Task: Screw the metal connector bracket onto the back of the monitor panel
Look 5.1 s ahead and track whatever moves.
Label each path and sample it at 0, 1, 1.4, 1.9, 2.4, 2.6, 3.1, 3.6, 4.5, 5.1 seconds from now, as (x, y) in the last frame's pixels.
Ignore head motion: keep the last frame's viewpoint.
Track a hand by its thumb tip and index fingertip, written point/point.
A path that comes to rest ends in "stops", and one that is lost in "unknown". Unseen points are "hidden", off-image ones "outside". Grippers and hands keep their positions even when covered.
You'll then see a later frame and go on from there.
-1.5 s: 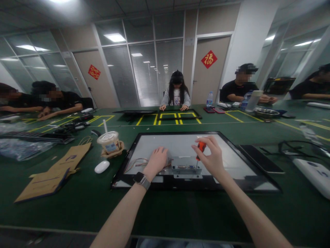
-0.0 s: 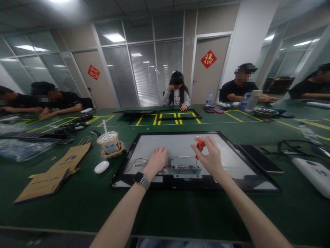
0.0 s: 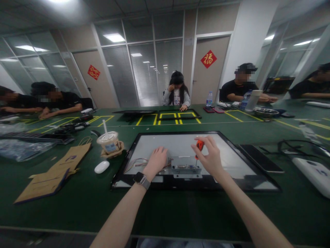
right hand: (195, 144)/(194, 141) (200, 140)/(197, 144) (201, 140)/(196, 143) (199, 140)/(194, 145) (199, 141)/(192, 142) (196, 146)/(188, 139) (194, 144)/(192, 143) (198, 141)/(193, 140) (201, 139)/(197, 141) (193, 145)/(189, 142)

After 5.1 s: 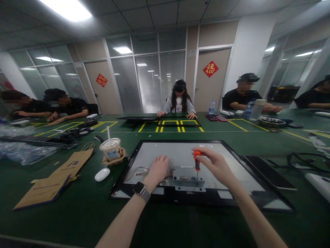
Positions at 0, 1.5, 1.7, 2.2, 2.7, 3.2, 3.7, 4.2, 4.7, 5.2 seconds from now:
orange and black screwdriver: (197, 163) (204, 166) (204, 165) stops
right hand: (196, 156)/(192, 152) (206, 159)/(202, 158) (205, 162)/(199, 153) (203, 154)/(199, 149) (203, 153)/(200, 151) (203, 153)/(201, 152) (203, 153)/(197, 148) (204, 152)/(199, 147) (200, 155)/(198, 149) (203, 153)/(199, 150)

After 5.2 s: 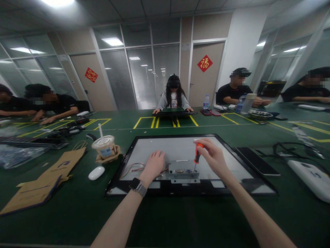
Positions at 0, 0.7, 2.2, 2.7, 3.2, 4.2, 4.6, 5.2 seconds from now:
orange and black screwdriver: (197, 156) (196, 156) (199, 155) (185, 159) (183, 160) stops
right hand: (197, 147)/(193, 144) (196, 151)/(191, 142) (201, 148)/(198, 139) (188, 155)/(188, 146) (187, 157)/(185, 148) (187, 157)/(184, 155) (187, 155)/(184, 156) (188, 153)/(182, 153)

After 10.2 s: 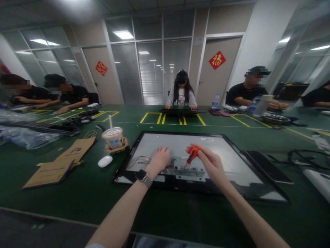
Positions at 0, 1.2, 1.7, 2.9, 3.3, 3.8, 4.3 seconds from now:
left hand: (166, 156)/(169, 150) (166, 155)/(169, 151) (167, 156)/(169, 150) (166, 155)/(169, 151) (167, 155)/(170, 152) (173, 156)/(171, 148) (175, 156)/(178, 154)
right hand: (198, 151)/(190, 147) (197, 152)/(192, 154) (197, 152)/(194, 155) (196, 151)/(193, 149) (197, 150)/(191, 149) (199, 148)/(192, 146) (195, 152)/(190, 150)

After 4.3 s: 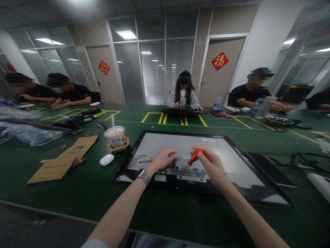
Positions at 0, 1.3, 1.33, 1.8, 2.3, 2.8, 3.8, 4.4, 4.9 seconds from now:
left hand: (176, 156)/(179, 154) (178, 174)/(180, 159) stops

